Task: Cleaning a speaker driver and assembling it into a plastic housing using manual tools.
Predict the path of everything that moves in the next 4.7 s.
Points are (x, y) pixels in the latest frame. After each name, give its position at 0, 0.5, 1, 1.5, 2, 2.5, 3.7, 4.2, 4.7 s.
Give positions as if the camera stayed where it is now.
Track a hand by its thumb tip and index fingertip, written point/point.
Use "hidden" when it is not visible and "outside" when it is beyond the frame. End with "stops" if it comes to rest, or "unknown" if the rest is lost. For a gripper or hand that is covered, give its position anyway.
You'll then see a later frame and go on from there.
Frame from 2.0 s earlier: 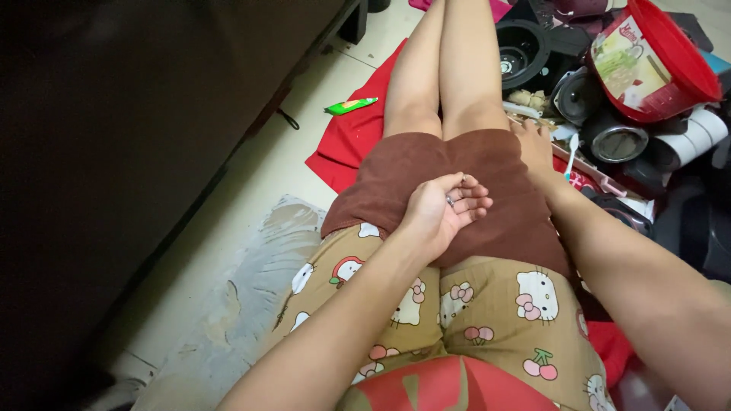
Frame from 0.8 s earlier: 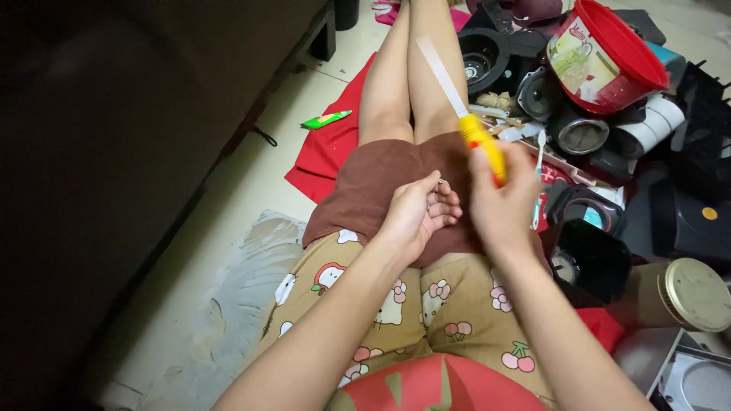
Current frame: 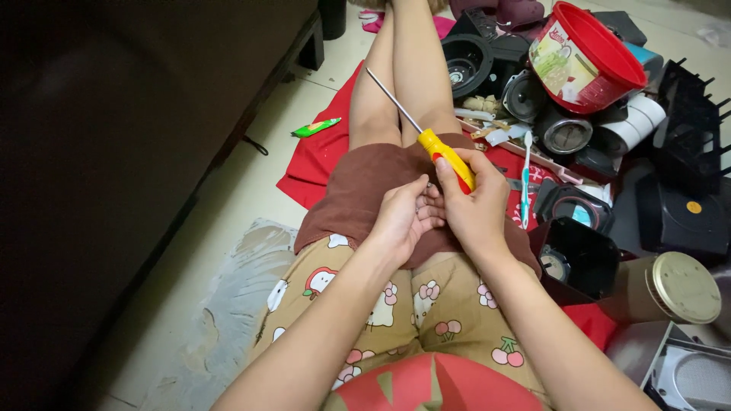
yellow and red screwdriver: (431, 140) (453, 138) (492, 153) (518, 163) (510, 164) (508, 164) (504, 159) (513, 160) (530, 154)
single small metal screw: (428, 185) hidden hidden hidden (398, 168) (397, 168) (395, 161) (408, 162) (407, 163)
left hand: (423, 174)/(433, 194) (404, 165)/(415, 187) (376, 147)/(384, 178) (388, 155)/(380, 182) (391, 158)/(384, 185) (390, 156)/(386, 184) (381, 148)/(389, 181) (399, 155)/(414, 166) (391, 151)/(413, 166)
right hand: (441, 162)/(445, 152) (465, 151)/(471, 147) (551, 137)/(539, 147) (596, 143)/(562, 158) (584, 145)/(556, 161) (583, 145)/(554, 163) (575, 139)/(542, 160) (581, 137)/(557, 158) (605, 134)/(581, 149)

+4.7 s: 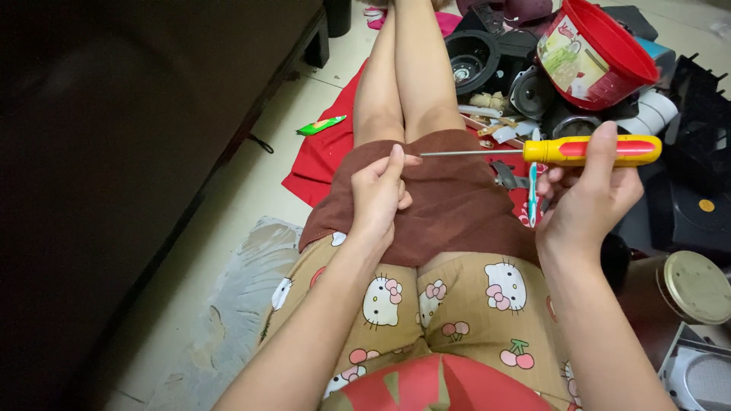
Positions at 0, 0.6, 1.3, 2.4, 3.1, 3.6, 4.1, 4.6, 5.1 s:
yellow and red screwdriver: (537, 151) (527, 155) (524, 155) (528, 161) (530, 158) (577, 165) (670, 214) (724, 284) (669, 273)
single small metal screw: (411, 161) (409, 162) (408, 162) (414, 170) (419, 168) (459, 147) (550, 171) (598, 230) (568, 243)
left hand: (395, 148)/(418, 164) (396, 147)/(402, 180) (397, 147)/(399, 178) (405, 148)/(394, 194) (408, 161)/(410, 182) (426, 179)/(423, 182) (455, 204)/(463, 179) (543, 225)/(563, 206) (548, 241)/(558, 223)
right hand: (616, 129)/(590, 145) (604, 131)/(580, 148) (601, 132)/(579, 147) (583, 140)/(565, 147) (581, 137)/(563, 145) (638, 154)/(614, 161) outside/(712, 224) outside (724, 272)/(716, 277)

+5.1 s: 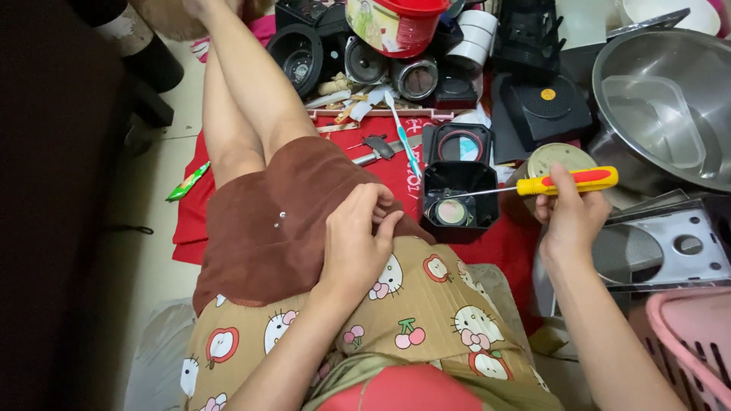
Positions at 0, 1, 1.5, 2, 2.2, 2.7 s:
yellow and red screwdriver: (525, 187) (507, 188) (511, 192) (510, 192) (510, 193) (520, 189)
left hand: (395, 218)/(391, 200) (398, 220)/(401, 200) (474, 252)/(475, 246) (476, 250)/(470, 245) stops
right hand: (561, 168)/(560, 174) (532, 166)/(533, 175) (539, 169)/(537, 178) (537, 171)/(534, 182) (537, 172)/(534, 183) (553, 170)/(552, 176)

